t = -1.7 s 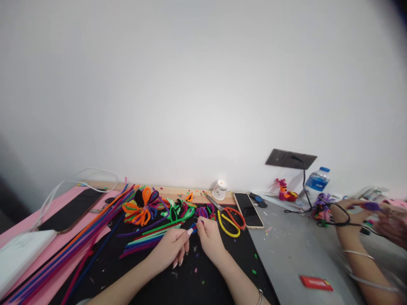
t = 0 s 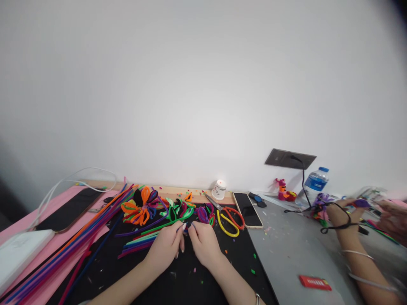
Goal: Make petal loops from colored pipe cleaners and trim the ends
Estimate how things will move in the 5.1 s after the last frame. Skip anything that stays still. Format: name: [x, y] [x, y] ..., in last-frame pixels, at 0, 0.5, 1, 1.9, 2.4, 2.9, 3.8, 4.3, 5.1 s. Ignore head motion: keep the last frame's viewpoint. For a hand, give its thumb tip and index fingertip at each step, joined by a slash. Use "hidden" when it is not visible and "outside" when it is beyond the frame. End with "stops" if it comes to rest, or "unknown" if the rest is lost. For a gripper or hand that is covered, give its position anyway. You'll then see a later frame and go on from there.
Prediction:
blue and purple pipe cleaner loop: [189, 226] [201, 217] [205, 212] stops
green and red pipe cleaner pair: [155, 229] [155, 229] hidden hidden [169, 224] [179, 209] [180, 245] [180, 243] [182, 241]
left hand: [185, 226]/[185, 238] [186, 225]/[184, 236] [169, 212]/[167, 221] unknown
right hand: [192, 225]/[193, 238] [205, 215]/[204, 227] [216, 210]/[215, 218] [216, 210]/[212, 210] [215, 210]/[211, 210] [207, 215]/[203, 213] [205, 213]/[200, 221] [196, 222]/[195, 230] [196, 218]/[197, 224]

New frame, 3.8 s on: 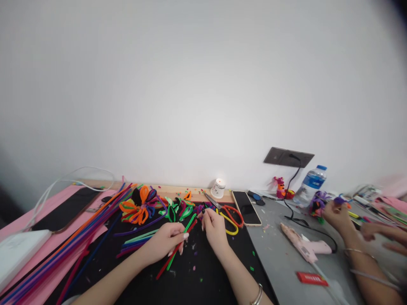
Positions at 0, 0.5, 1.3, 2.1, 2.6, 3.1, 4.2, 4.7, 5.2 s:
green and red pipe cleaner pair: [179, 243] [179, 241] [182, 239] [182, 246] [183, 250] [178, 259] [163, 263] stops
left hand: [190, 233]/[184, 242] [191, 230]/[185, 240] [190, 228]/[183, 238] [192, 234]/[182, 246] [194, 234]/[189, 249] [193, 242]/[182, 257] [191, 235]/[182, 252] [191, 233]/[180, 250] [192, 238]/[180, 255]
right hand: [204, 212]/[200, 220] [195, 220]/[194, 229] [195, 216]/[196, 222] [193, 219]/[196, 226] [191, 223]/[194, 229] [192, 223]/[194, 225] [191, 230]/[199, 238] stops

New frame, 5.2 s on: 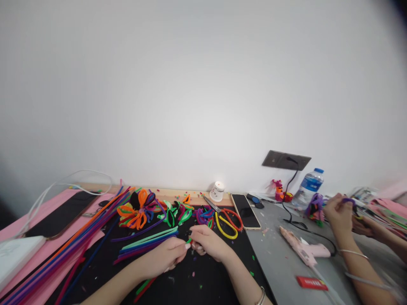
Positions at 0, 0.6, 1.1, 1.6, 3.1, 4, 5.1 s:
green and red pipe cleaner pair: [161, 269] [161, 269] [164, 224] [167, 225] [179, 236] [178, 238] [176, 234]
mint green pipe cleaner: [149, 240] [149, 240] [149, 240] [171, 230] [167, 271] [161, 269] [174, 252]
left hand: [191, 242]/[180, 260] [188, 235]/[179, 253] [168, 222]/[166, 228] [173, 224]/[173, 227] [187, 236]/[182, 247] [187, 236]/[179, 250] [186, 232]/[179, 244]
right hand: [188, 234]/[196, 241] [189, 229]/[195, 238] [200, 215]/[200, 226] [193, 225]/[193, 231] [190, 229]/[190, 233] [190, 231]/[190, 242] [197, 218]/[200, 229]

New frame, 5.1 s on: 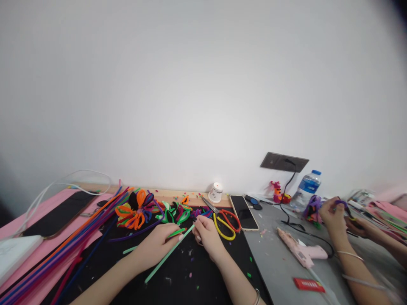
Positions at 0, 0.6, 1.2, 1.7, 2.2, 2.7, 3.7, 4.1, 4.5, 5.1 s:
green and red pipe cleaner pair: [174, 235] [175, 246] [159, 210] [163, 263] [168, 261] [176, 236] [174, 229] [168, 231] [169, 234] [168, 226]
mint green pipe cleaner: [170, 252] [164, 264] [169, 248] [171, 256] stops
left hand: [183, 233]/[176, 244] [182, 245]/[175, 260] [169, 209]/[164, 221] [188, 237]/[179, 250] [189, 242]/[180, 253] [184, 228]/[180, 242] [176, 225]/[176, 220] [172, 219]/[176, 218] [173, 220]/[176, 221] [173, 213]/[175, 222]
right hand: [194, 219]/[198, 230] [192, 227]/[194, 237] [196, 223]/[196, 232] [186, 230]/[189, 238] [191, 228]/[193, 237] [195, 222]/[194, 228] [171, 247]/[168, 253] [177, 241]/[172, 242] [174, 245]/[168, 245] [189, 233]/[180, 230]

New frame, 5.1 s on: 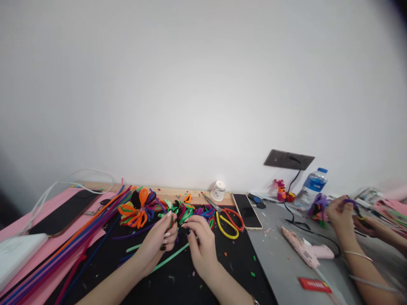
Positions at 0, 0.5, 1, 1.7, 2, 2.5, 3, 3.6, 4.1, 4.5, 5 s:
green and red pipe cleaner pair: [170, 225] [180, 226] [183, 227] [187, 227] [188, 227] [187, 227] [185, 225] [186, 228] [184, 227] [186, 228] [187, 230]
left hand: [175, 212]/[177, 221] [184, 225]/[187, 222] [187, 231]/[185, 237] [190, 235]/[194, 239] [189, 235]/[193, 240] [188, 235]/[192, 240] [185, 231]/[189, 237] [185, 234]/[186, 244] [184, 232]/[184, 226] [184, 235]/[192, 222] [185, 236]/[194, 226]
right hand: [191, 232]/[182, 229] [184, 236]/[181, 235] [191, 231]/[184, 227] [191, 226]/[187, 222] [192, 225]/[184, 221] [192, 227]/[188, 222] [190, 230]/[186, 220] [187, 229]/[186, 225] [185, 230]/[185, 225] [185, 231]/[186, 234] [185, 230]/[189, 238]

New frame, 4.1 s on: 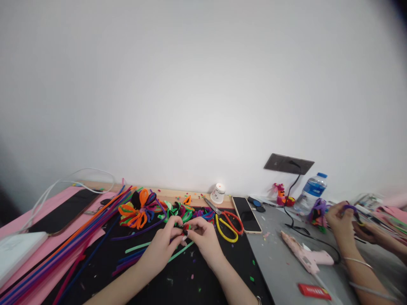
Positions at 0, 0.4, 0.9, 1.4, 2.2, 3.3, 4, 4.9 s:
green and red pipe cleaner pair: [184, 229] [186, 230] [187, 232] [185, 228] [161, 207] [169, 209] [169, 210] [177, 233]
mint green pipe cleaner: [177, 254] [177, 254] [177, 254] [177, 254] [185, 213] [182, 216] [180, 217] [174, 226]
left hand: [184, 234]/[184, 228] [184, 236]/[192, 224] [185, 238]/[194, 228] [183, 234]/[189, 219] [167, 208]/[163, 202] [173, 214]/[171, 207] [174, 215]/[175, 209] [184, 232]/[185, 238]
right hand: [185, 232]/[185, 227] [185, 233]/[186, 236] [185, 232]/[188, 240] [185, 232]/[185, 231] [195, 226]/[194, 227] [195, 226]/[194, 223] [192, 225]/[192, 227] [184, 236]/[185, 239]

